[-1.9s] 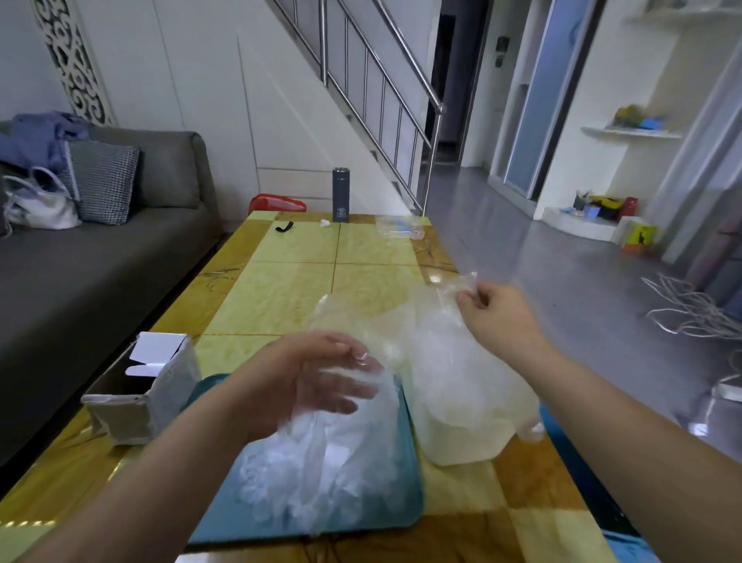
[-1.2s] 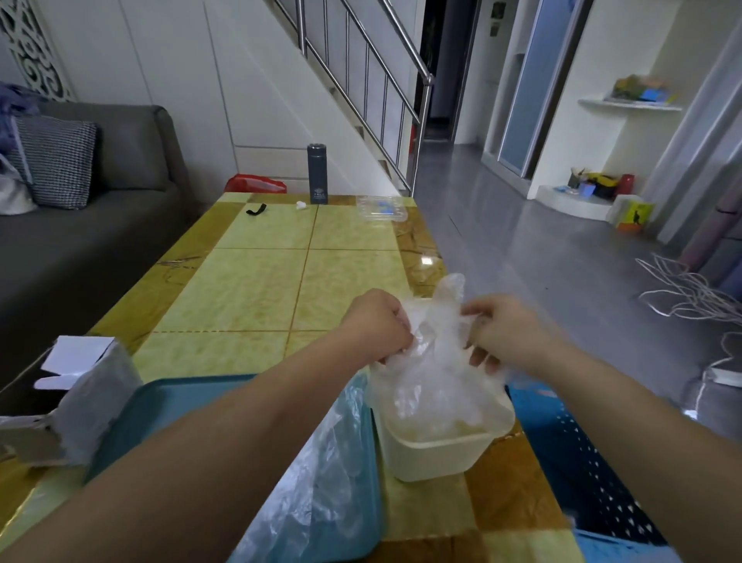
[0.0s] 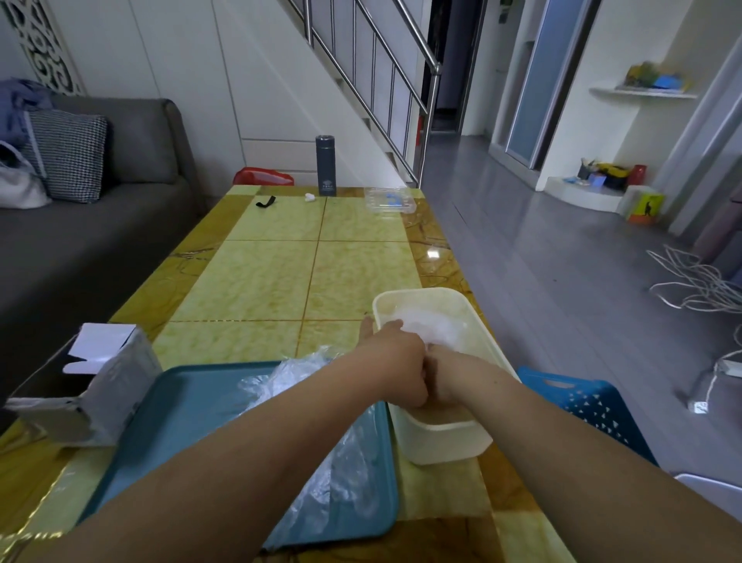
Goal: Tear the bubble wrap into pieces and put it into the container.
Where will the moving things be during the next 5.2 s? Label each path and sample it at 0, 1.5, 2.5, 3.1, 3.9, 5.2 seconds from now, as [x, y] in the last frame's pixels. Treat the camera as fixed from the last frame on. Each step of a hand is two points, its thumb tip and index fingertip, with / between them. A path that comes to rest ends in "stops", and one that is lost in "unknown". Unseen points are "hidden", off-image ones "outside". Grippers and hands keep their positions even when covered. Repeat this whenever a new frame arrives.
clear plastic piece: hidden [294, 448] [283, 481] [269, 483] [262, 501] [305, 464]
left hand: [421, 379]/[418, 372] [261, 430]/[260, 406] [260, 440]/[249, 445] [234, 408]/[234, 394] [209, 419]/[255, 420] [238, 439]/[253, 431]
right hand: [414, 387]/[415, 364] [314, 430]/[310, 432] [280, 439]/[272, 444] [296, 441]/[290, 435] [271, 471]/[270, 471] [364, 344]/[359, 356]

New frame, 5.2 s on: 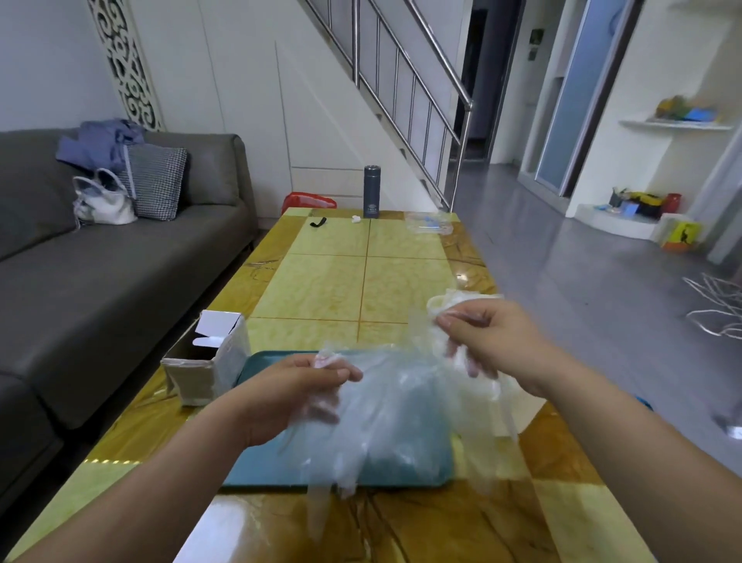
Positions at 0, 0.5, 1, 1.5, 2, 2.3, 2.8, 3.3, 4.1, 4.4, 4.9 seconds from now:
clear plastic piece: [400, 400] [447, 316] [495, 346] [488, 340] hidden hidden hidden hidden hidden hidden hidden
clear plastic piece: hidden hidden hidden hidden hidden hidden [358, 398] [385, 432] [367, 420] [355, 401] [427, 354]
left hand: [355, 378]/[359, 379] [423, 274]/[434, 278] [476, 312]/[469, 309] [466, 315]/[464, 306] [409, 355]/[405, 351] [353, 416]/[349, 422] [337, 390]/[336, 393] [381, 415]/[364, 425] [341, 369]/[345, 364] [311, 356]/[304, 351] [377, 330]/[375, 326]
right hand: [442, 318]/[437, 327] [480, 288]/[478, 287] [506, 312]/[510, 295] [461, 355]/[466, 311] [456, 367]/[456, 348] [441, 331]/[424, 321] [378, 359]/[385, 391] [382, 395]/[382, 397] [396, 376]/[385, 387] [395, 351]/[388, 357] [491, 285]/[495, 293]

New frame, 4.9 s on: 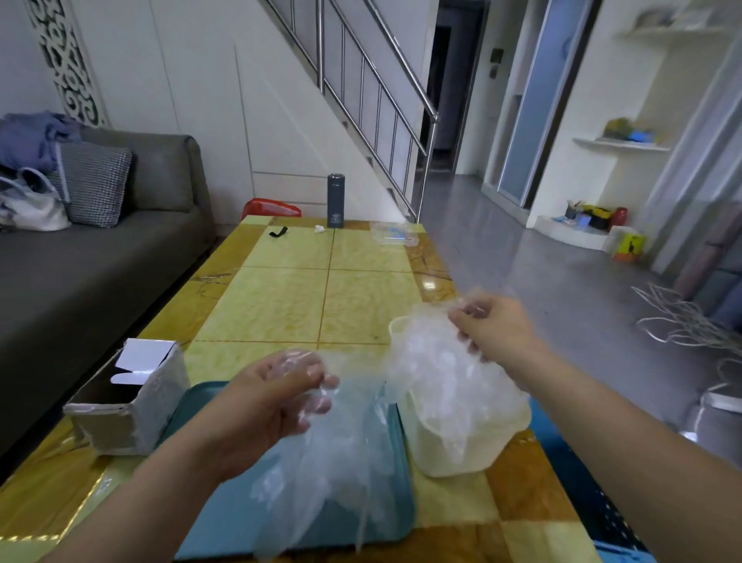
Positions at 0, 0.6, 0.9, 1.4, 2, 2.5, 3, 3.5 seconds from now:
clear plastic piece: [383, 395] [451, 355] [465, 371] [447, 358] [451, 375] hidden hidden hidden
clear plastic piece: hidden hidden hidden hidden hidden [332, 446] [325, 462] [349, 465]
left hand: [323, 372]/[321, 366] [440, 292]/[438, 281] [444, 329]/[441, 323] [434, 343]/[428, 324] [436, 382]/[449, 379] [313, 471]/[304, 481] [315, 442]/[314, 450] [320, 437]/[329, 420]
right hand: [453, 312]/[457, 320] [477, 324]/[471, 314] [511, 314]/[496, 284] [421, 392]/[422, 348] [454, 390]/[433, 361] [363, 442]/[336, 429] [329, 407]/[320, 434] [351, 432]/[349, 456]

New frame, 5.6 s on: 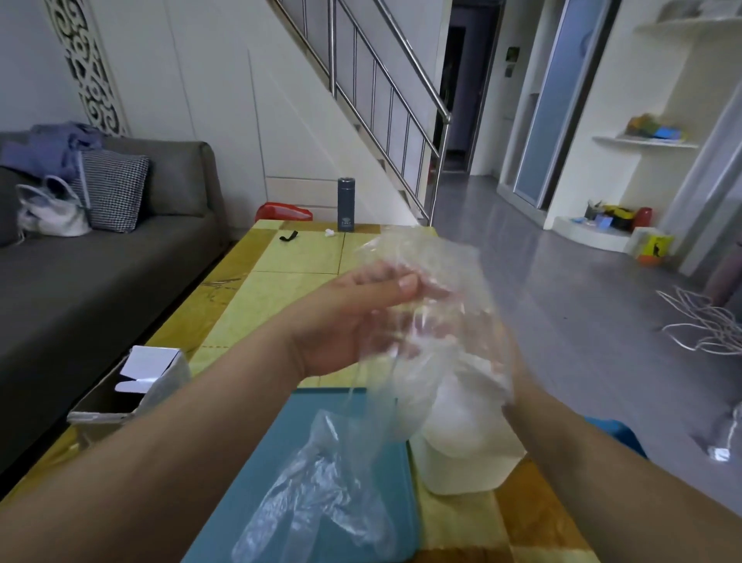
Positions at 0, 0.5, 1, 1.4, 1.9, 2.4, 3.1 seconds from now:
clear plastic piece: [431, 331] [474, 387] [437, 371] hidden hidden hidden hidden
clear plastic piece: [319, 493] [319, 493] [319, 493] [328, 488] [384, 382] [468, 360] hidden
left hand: [419, 290]/[431, 289] [440, 357]/[431, 355] [399, 337]/[397, 330] [326, 447]/[304, 426] [399, 349]/[399, 343] [456, 343]/[449, 330] [336, 396]/[335, 376]

